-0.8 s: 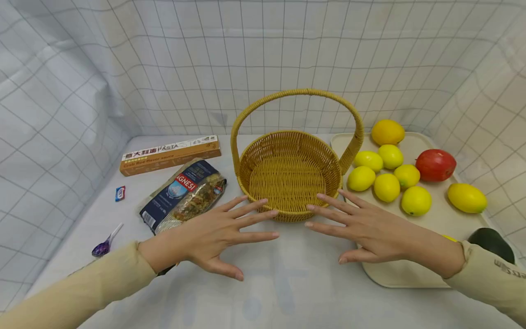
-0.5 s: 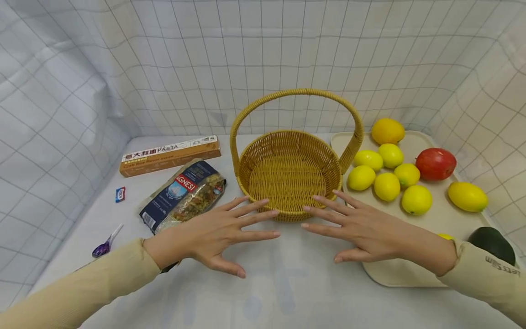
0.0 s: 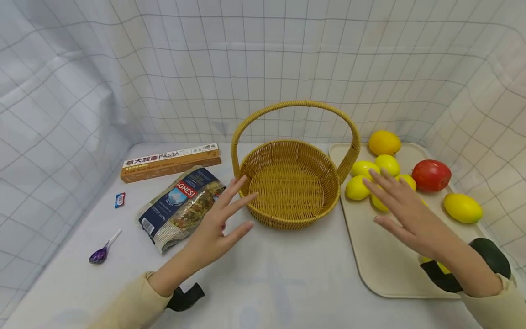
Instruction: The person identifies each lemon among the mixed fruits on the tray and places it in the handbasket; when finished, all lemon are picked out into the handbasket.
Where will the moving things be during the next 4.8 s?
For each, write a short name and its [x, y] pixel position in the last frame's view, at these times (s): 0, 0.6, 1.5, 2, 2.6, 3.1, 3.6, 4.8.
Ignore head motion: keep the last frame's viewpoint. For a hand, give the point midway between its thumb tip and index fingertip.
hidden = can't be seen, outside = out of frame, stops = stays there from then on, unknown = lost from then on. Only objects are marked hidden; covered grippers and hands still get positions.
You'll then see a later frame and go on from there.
yellow lemon: [439, 264] [439, 264] [398, 248] [304, 190] [273, 201] [271, 205] [279, 180] [279, 180]
right hand: [359, 201] [437, 225] [381, 247] [292, 193] [261, 203] [260, 202] [316, 186] [402, 190]

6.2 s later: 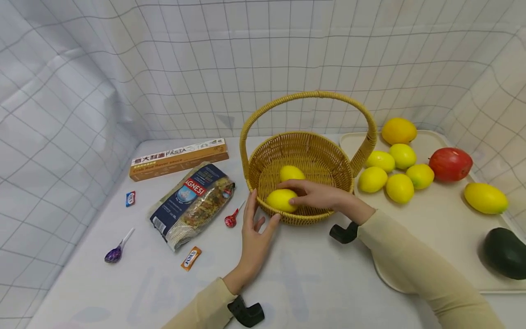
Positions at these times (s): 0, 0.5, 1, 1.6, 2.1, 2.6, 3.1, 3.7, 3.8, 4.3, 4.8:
yellow lemon: [399, 188] [399, 188] [399, 188] [390, 199] [327, 193] [293, 203] [284, 195] stops
yellow lemon: [372, 179] [372, 179] [372, 179] [372, 179] [372, 179] [372, 179] [372, 179] [372, 179] [372, 179] [370, 194] [364, 209]
right hand: [274, 194] [322, 174] [396, 171] [373, 193] [313, 191] [277, 203] [285, 180] [372, 170] [365, 173] [355, 190] [349, 200]

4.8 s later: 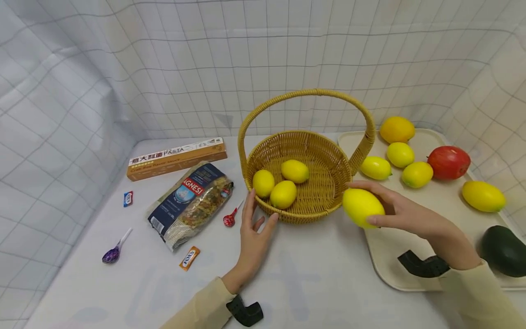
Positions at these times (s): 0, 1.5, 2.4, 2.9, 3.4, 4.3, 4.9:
yellow lemon: [363, 207] [285, 198] stops
yellow lemon: [376, 167] [376, 167] [376, 167] [374, 186] [338, 200] [302, 206] [307, 191]
right hand: [347, 199] [300, 177] [368, 151] [359, 180] [328, 194] [286, 186] [413, 155]

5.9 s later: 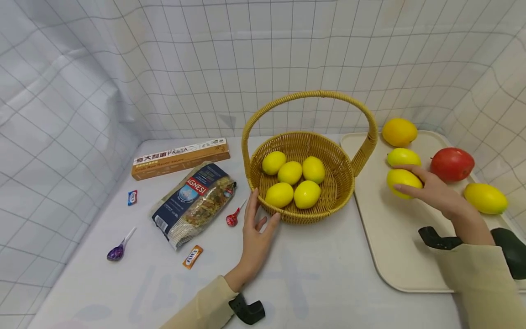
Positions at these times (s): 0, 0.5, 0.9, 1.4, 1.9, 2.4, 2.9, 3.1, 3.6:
yellow lemon: [404, 183] [344, 189] [294, 198] [285, 200] [288, 196] stops
yellow lemon: [404, 158] [404, 158] [404, 158] [404, 158] [404, 158] [404, 158] [393, 167] [387, 179] [338, 192]
right hand: [386, 176] [327, 184] [274, 195] [268, 188] [346, 169] [399, 139] [381, 160] [374, 173] [326, 189]

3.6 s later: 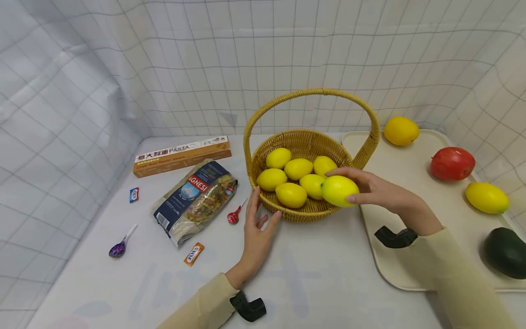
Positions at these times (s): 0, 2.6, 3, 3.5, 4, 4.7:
yellow lemon: [339, 190] [321, 201] stops
yellow lemon: [487, 197] [487, 197] [471, 196] [470, 186] [469, 160] [297, 193]
right hand: [327, 187] [481, 190] [459, 190] unknown

